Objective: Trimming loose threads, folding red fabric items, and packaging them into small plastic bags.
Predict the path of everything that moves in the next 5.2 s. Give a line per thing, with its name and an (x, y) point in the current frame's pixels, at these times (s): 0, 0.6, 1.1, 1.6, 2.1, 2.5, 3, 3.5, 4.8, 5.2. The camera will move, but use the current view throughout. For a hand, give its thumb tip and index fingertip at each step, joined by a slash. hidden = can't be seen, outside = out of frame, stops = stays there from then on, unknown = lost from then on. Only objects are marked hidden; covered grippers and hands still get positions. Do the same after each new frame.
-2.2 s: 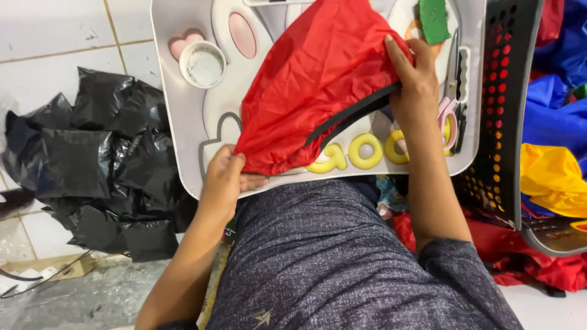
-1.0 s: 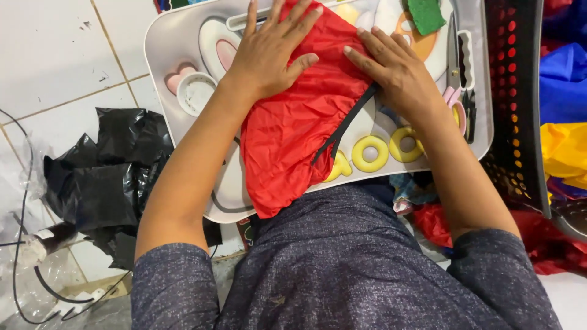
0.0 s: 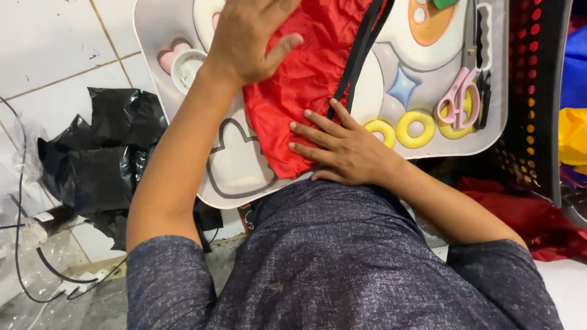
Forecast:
red fabric cover with black elastic trim: (307, 69) (307, 72) (291, 59) (285, 55) (285, 52) (286, 50) (285, 64) (288, 63) (283, 56) (277, 55)
right hand: (313, 181)/(292, 143) (313, 152)/(304, 133) (310, 83)/(307, 52) (305, 71)/(301, 66) (305, 130)/(297, 65) (317, 104)/(306, 78) (321, 87)/(317, 61) (315, 105)/(327, 60) (315, 81)/(324, 68) (311, 94)/(309, 79)

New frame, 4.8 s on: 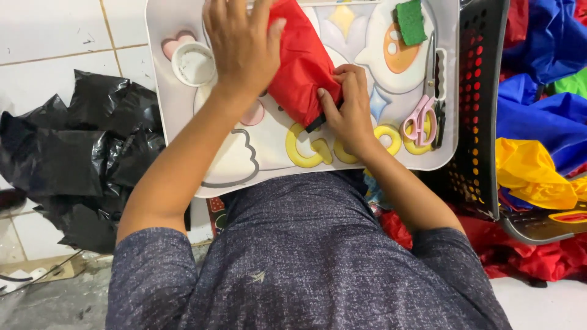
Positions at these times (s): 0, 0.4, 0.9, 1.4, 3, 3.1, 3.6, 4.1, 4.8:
red fabric cover with black elastic trim: (298, 64) (292, 62) (288, 70) (298, 69) (290, 78) (298, 75) (297, 73) (302, 74) (307, 70)
left hand: (288, 25)/(278, 3) (297, 103)/(308, 67) (316, 116)/(305, 71) (303, 127)/(316, 79) (302, 125)/(304, 93) (303, 124)/(303, 93) (302, 124)/(302, 90) (295, 152)/(296, 101) (258, 119)/(294, 98)
right hand: (323, 91)/(333, 80) (318, 102)/(318, 88) (326, 122)/(311, 98) (334, 42)/(346, 25) unknown

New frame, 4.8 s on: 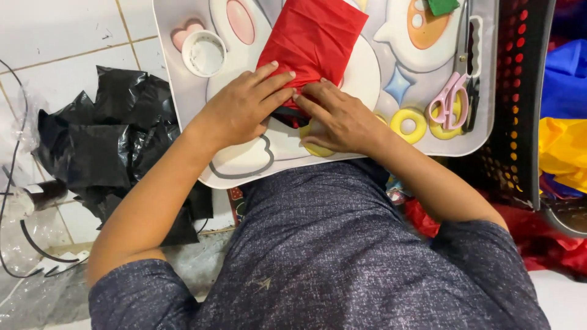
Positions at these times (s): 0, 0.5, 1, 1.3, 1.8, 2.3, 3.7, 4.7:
red fabric cover with black elastic trim: (310, 57) (307, 52) (305, 50) (304, 44) (303, 44) (299, 42) (298, 38) (302, 71)
left hand: (262, 112)/(297, 88) (287, 116)/(299, 88) (298, 78)/(287, 50) (293, 46)/(282, 34) (285, 30)/(272, 26) (286, 22)/(269, 25) (279, 28)/(262, 11) (323, 110)/(301, 42)
right hand: (302, 139)/(295, 96) (314, 112)/(304, 93) (322, 85)/(321, 55) (322, 70)/(324, 40) (324, 56)/(329, 22) (306, 81)/(301, 36) (319, 33)/outside (314, 62)/(330, 36)

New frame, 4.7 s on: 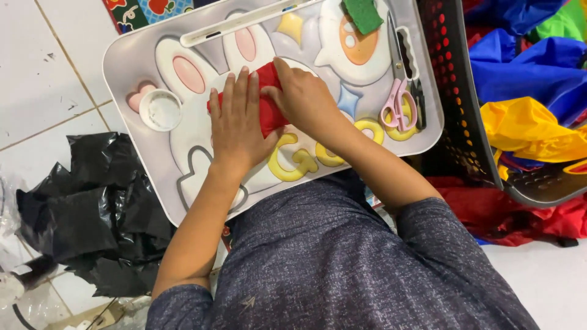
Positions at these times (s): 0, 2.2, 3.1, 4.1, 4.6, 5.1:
left hand: (288, 129)/(252, 75) (269, 109)/(250, 68) (273, 102)/(253, 70) (275, 107)/(256, 68) (273, 103)/(253, 63) (275, 103)/(257, 90)
right hand: (267, 90)/(275, 64) outside outside unknown

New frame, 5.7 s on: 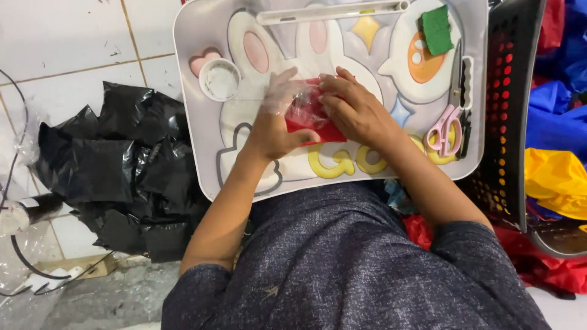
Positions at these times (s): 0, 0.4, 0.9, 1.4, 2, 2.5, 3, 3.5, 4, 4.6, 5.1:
red fabric cover with black elastic trim: (314, 110) (311, 105) (310, 97) (307, 95) (423, 94) (432, 98) (440, 114) (398, 110) (358, 121) (347, 99) (339, 88)
small clear plastic bag: (286, 99) (281, 102) (282, 97) (273, 98) (248, 99) (237, 80) (289, 76) (309, 88) (305, 90) (311, 86) (321, 83)
left hand: (324, 140)/(311, 89) (280, 104)/(284, 89) (284, 108)/(283, 93) (284, 103)/(286, 90) (263, 101)/(246, 84) (246, 116)/(249, 116) (343, 127)/(311, 104) (319, 106)/(316, 106) (327, 109)/(336, 100) (329, 100)/(313, 79) (325, 108)/(301, 71)
right hand: (324, 103)/(321, 96) (318, 96)/(339, 63) (317, 111)/(352, 58) (306, 111)/(327, 84) (430, 110)/(457, 84) (443, 114)/(481, 85) (455, 127)/(479, 98) (413, 121)/(432, 98) (367, 123)/(378, 103) (362, 112)/(379, 94) (360, 102)/(360, 94)

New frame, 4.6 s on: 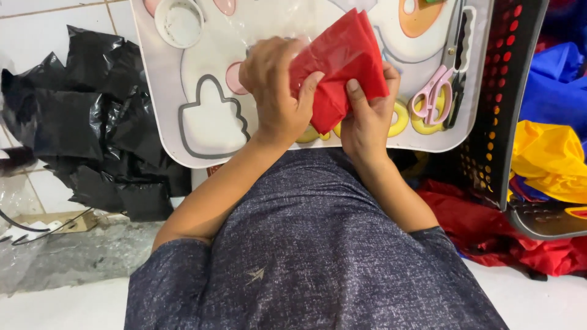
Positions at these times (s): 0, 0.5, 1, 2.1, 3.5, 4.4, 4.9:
red fabric cover with black elastic trim: (338, 69) (329, 55) (338, 56) (354, 43) (338, 74) (258, 98) (272, 51)
small clear plastic bag: (298, 50) (309, 48) (334, 48) (356, 60) (355, 94) (287, 115) (274, 51)
left hand: (318, 68)/(299, 41) (312, 77)/(288, 33) (328, 89)/(291, 30) (341, 140)/(330, 81) (272, 106)/(262, 13) (250, 101)/(245, 76) (248, 64)/(247, 52)
right hand: (353, 84)/(373, 63) (352, 72)/(352, 63) (350, 80)/(357, 63) (370, 74)/(373, 60) (352, 101)/(365, 72) (324, 156)/(311, 124) (331, 98)/(358, 53)

